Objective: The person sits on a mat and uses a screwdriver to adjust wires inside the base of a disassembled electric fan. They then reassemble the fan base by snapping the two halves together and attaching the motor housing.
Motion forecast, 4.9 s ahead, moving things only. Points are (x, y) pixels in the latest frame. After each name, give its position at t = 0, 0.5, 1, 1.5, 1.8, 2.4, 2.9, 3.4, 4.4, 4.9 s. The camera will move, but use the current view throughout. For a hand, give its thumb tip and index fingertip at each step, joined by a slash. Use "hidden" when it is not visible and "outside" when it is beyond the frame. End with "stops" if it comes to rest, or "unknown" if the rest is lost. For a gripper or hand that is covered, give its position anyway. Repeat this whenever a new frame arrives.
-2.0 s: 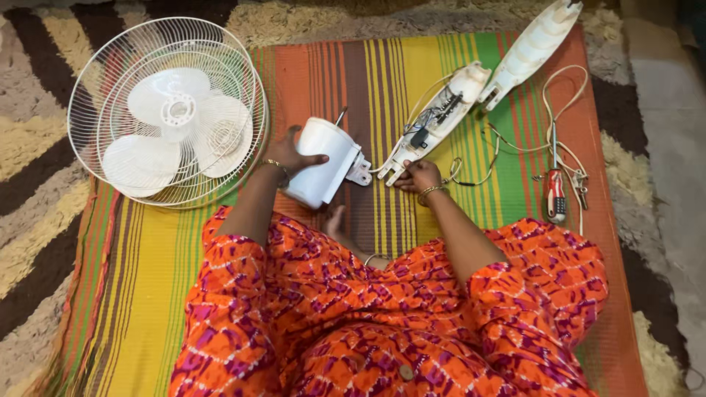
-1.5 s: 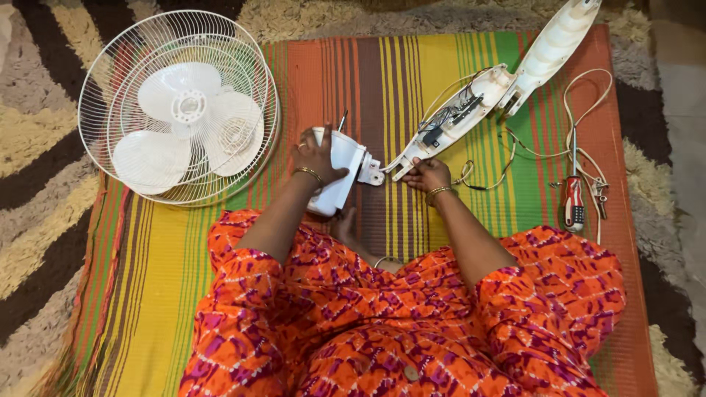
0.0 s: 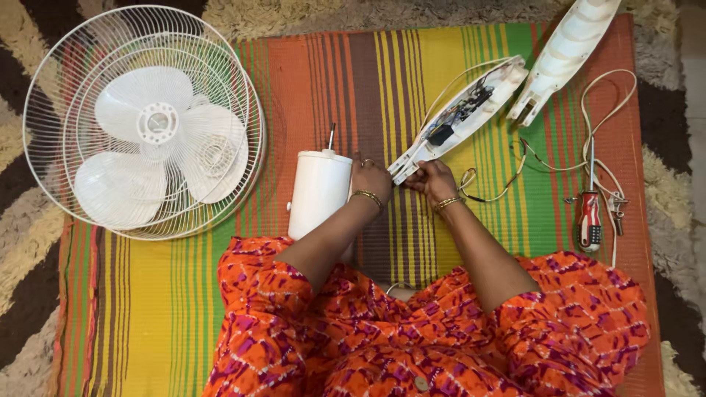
white fan motor housing: (320, 194) (316, 189) (317, 187) (322, 181) (324, 181) (338, 187) (338, 187) (338, 187) (322, 187) (307, 183)
fan base half with wiring: (463, 115) (462, 116) (462, 116) (463, 115) (460, 116) (463, 127) (468, 126) (474, 120) (470, 138) (469, 170)
white power cord: (585, 157) (585, 157) (585, 157) (585, 157) (585, 157) (585, 157) (585, 157) (585, 157) (579, 150) (574, 147)
left hand: (386, 180)/(380, 178) (385, 176)/(385, 165) (380, 177)/(387, 167) (387, 171)/(399, 148) (388, 178)/(401, 155) (394, 197)/(396, 166) (394, 203)/(396, 175) (435, 198)/(430, 163) (418, 186)/(408, 157) (401, 201)/(404, 169)
right hand: (420, 159)/(418, 163) (420, 158)/(415, 165) (416, 159)/(410, 166) (424, 182)/(427, 165) (423, 195)/(434, 174) (512, 232)/(511, 214) (505, 220)/(507, 211) (487, 209)/(488, 202) (493, 184)/(493, 181) (536, 168)/(548, 159)

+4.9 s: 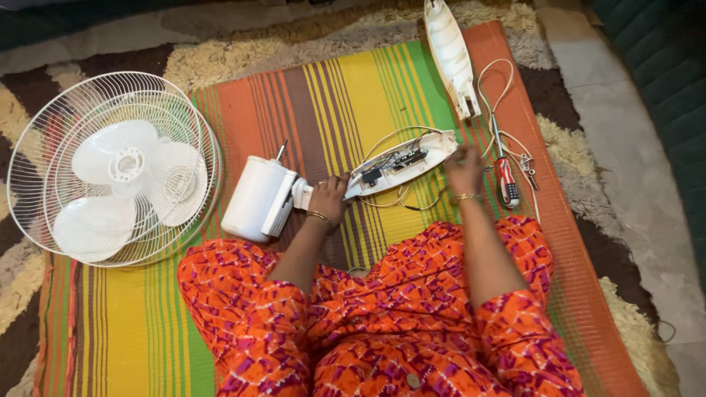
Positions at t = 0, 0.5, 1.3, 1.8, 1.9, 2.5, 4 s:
white power cord: (491, 138) (491, 138) (491, 138) (485, 120) (484, 120) (486, 130) (483, 127)
right hand: (451, 149)/(458, 140) (433, 142)/(432, 126) (454, 137)/(456, 132) (455, 130)/(456, 122) (454, 130)/(455, 120) (460, 165)/(463, 163) (452, 176)/(452, 166)

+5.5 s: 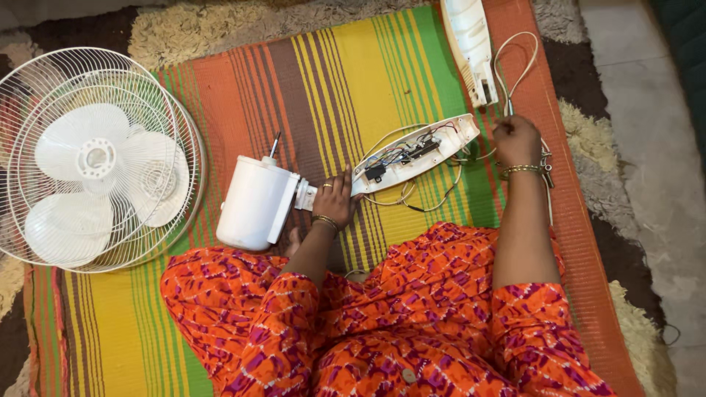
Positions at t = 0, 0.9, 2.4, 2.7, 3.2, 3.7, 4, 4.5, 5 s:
fan base half with wiring: (415, 153) (419, 134) (401, 241) stops
empty white fan base cover: (468, 39) (474, 33) (459, 101) (430, 169) (430, 173) (439, 173) (445, 182) (455, 195) (459, 182)
left hand: (361, 194)/(347, 165) (358, 196)/(354, 169) (324, 164)/(319, 145) (313, 182)/(347, 168) (310, 179)/(341, 168) (351, 191)/(355, 178) (356, 197)/(366, 184) (366, 190)/(385, 196) (361, 188)/(369, 174)
right hand: (496, 125)/(496, 123) (468, 92)/(492, 74) (566, 150)/(547, 138) (542, 159)/(524, 144) (537, 161)/(517, 146) (552, 156)/(525, 141) (550, 151)/(525, 142) (561, 154)/(534, 132) (572, 153)/(551, 135)

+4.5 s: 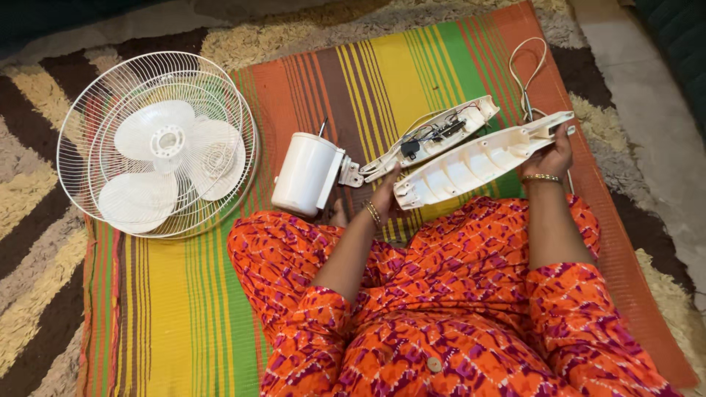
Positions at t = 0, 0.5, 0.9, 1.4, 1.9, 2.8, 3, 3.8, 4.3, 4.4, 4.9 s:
white fan motor housing: (306, 174) (306, 174) (306, 174) (306, 174) (306, 174) (306, 174) (306, 174) (306, 174) (292, 182) (294, 181) (284, 182)
empty white fan base cover: (479, 162) (483, 150) (481, 152) (479, 156) (479, 155) (474, 162) (474, 161) (497, 118) (516, 123) (516, 117) (413, 163)
left hand: (395, 164)/(411, 176) (389, 164)/(396, 153) (390, 165)/(400, 152) (382, 162)/(408, 172) (387, 163)/(409, 177) (382, 162)/(404, 171) (397, 168)/(408, 180) (353, 176)/(365, 179) (333, 186)/(343, 183) (331, 186)/(342, 182) (318, 176)/(325, 172)
right hand: (575, 113)/(549, 98) (585, 113)/(564, 100) (581, 112)/(561, 101) (579, 112)/(560, 100) (580, 113)/(562, 99) (575, 110)/(558, 102) (570, 108)/(550, 101) (496, 137)/(483, 119) (500, 131)/(512, 118) (487, 135)/(518, 116) (431, 196)/(438, 150)

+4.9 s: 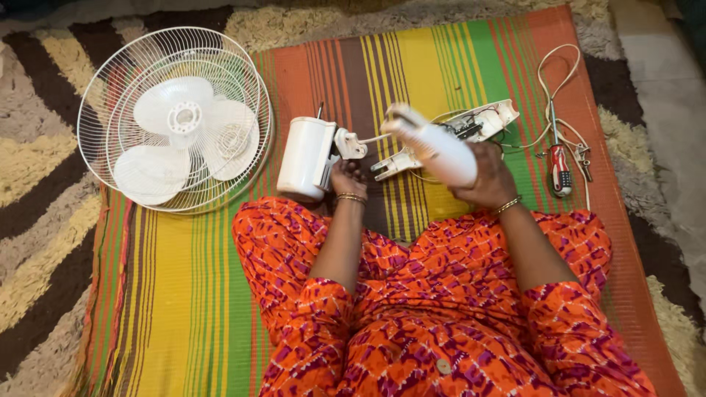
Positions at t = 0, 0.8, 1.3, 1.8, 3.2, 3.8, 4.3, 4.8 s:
white fan motor housing: (307, 159) (304, 153) (303, 146) (299, 145) (303, 140) (307, 149) (297, 138) (294, 146)
fan base half with wiring: (466, 129) (466, 129) (435, 126) (431, 119) (437, 130) (439, 141) (432, 136) (428, 139)
empty white fan base cover: (439, 151) (458, 197) (442, 196) stops
left hand: (337, 159)/(345, 156) (336, 156)/(344, 153) (349, 145)/(354, 154) (355, 154)/(355, 160) (308, 188)/(277, 137) (328, 186)/(310, 136) (322, 174)/(302, 131) (303, 154)/(287, 173)
right hand: (451, 189)/(465, 142) (468, 215)/(457, 181) (451, 156)/(449, 113) (434, 155)/(436, 112) (442, 162)/(441, 118) (440, 166)/(442, 122) (434, 156)/(442, 114) (434, 154)/(441, 114)

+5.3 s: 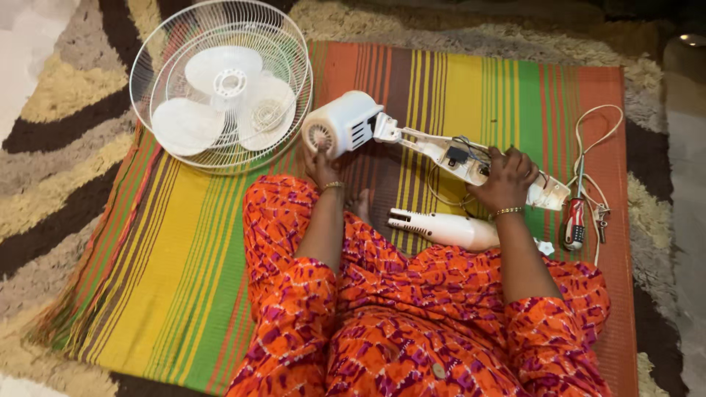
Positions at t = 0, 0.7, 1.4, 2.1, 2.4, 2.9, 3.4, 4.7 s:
white fan motor housing: (342, 125) (386, 89) (367, 85) (381, 99) (382, 102) stops
fan base half with wiring: (477, 165) (484, 165) (468, 171) stops
left hand: (320, 144)/(310, 142) (386, 125)/(358, 64) (384, 105)/(351, 55) (399, 111)/(375, 67) (398, 118)/(376, 76) (402, 125)/(381, 83) stops
right hand: (470, 187)/(492, 149) (476, 183)/(496, 150) (463, 190)/(488, 157) (458, 197)/(481, 157) (454, 194)/(479, 153) (452, 186)/(466, 155) (464, 173)/(466, 167) (453, 186)/(460, 172)

